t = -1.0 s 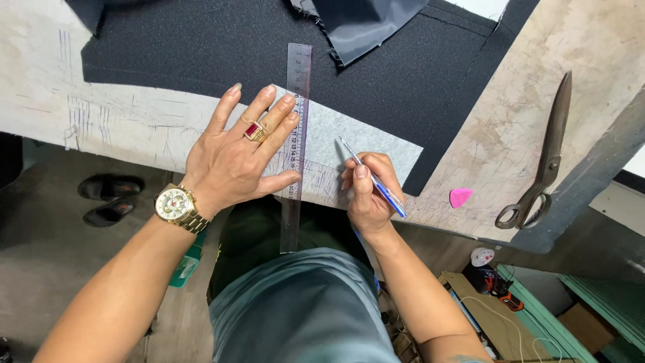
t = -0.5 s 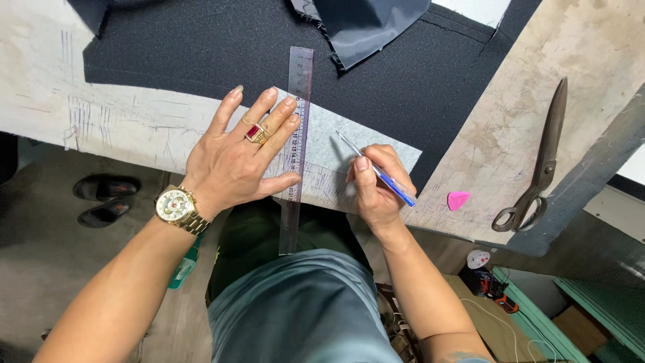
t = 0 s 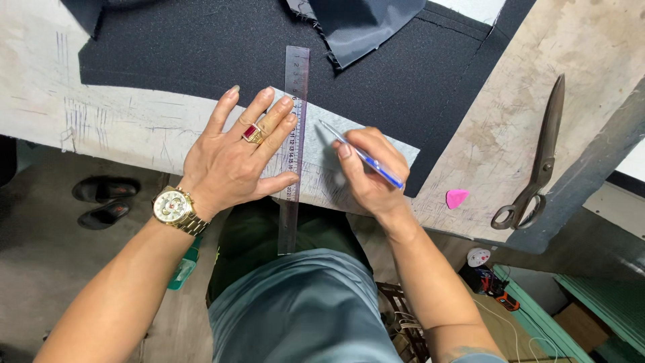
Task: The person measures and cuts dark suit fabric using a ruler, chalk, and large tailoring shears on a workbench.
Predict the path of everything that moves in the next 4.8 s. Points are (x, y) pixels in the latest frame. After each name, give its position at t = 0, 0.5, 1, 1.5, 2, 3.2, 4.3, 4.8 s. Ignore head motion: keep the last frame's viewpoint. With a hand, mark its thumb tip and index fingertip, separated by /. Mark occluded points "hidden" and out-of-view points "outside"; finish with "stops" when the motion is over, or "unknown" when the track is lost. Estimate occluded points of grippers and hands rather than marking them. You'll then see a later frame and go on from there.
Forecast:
clear plastic ruler: (292, 149) (292, 149) (292, 150) (275, 151) (195, 161) (262, 164) stops
blue ballpoint pen: (363, 156) (346, 145) (349, 116) (352, 212) (341, 202) (359, 105) (358, 106) (351, 109)
left hand: (299, 172)/(297, 115) (299, 171)/(297, 115) (299, 171)/(296, 116) (271, 172)/(280, 131) (215, 186)/(181, 159) (263, 184)/(252, 162) stops
right hand: (342, 148)/(344, 138) (325, 139)/(326, 130) (322, 118)/(322, 113) (329, 205)/(328, 200) (318, 194)/(318, 185) (333, 107)/(330, 110) (332, 107)/(330, 113) (326, 110)/(325, 117)

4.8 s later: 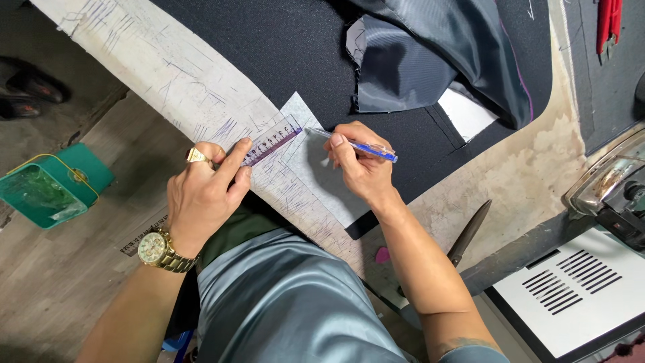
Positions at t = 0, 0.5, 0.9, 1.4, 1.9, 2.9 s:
clear plastic ruler: (258, 149) (257, 150) (257, 149) (252, 146) (248, 141) (248, 140)
blue ballpoint pen: (354, 144) (340, 144) (340, 143) (351, 141) (344, 129) (342, 129)
left hand: (244, 168)/(248, 143) (244, 166)/(249, 142) (244, 167)/(249, 143) (239, 163)/(241, 139) (237, 160)/(238, 133) (235, 158)/(238, 131)
right hand: (335, 134)/(330, 138) (318, 133)/(315, 136) (320, 132)/(317, 138) (331, 128)/(324, 139) (323, 118)/(316, 131) (322, 117)/(315, 129)

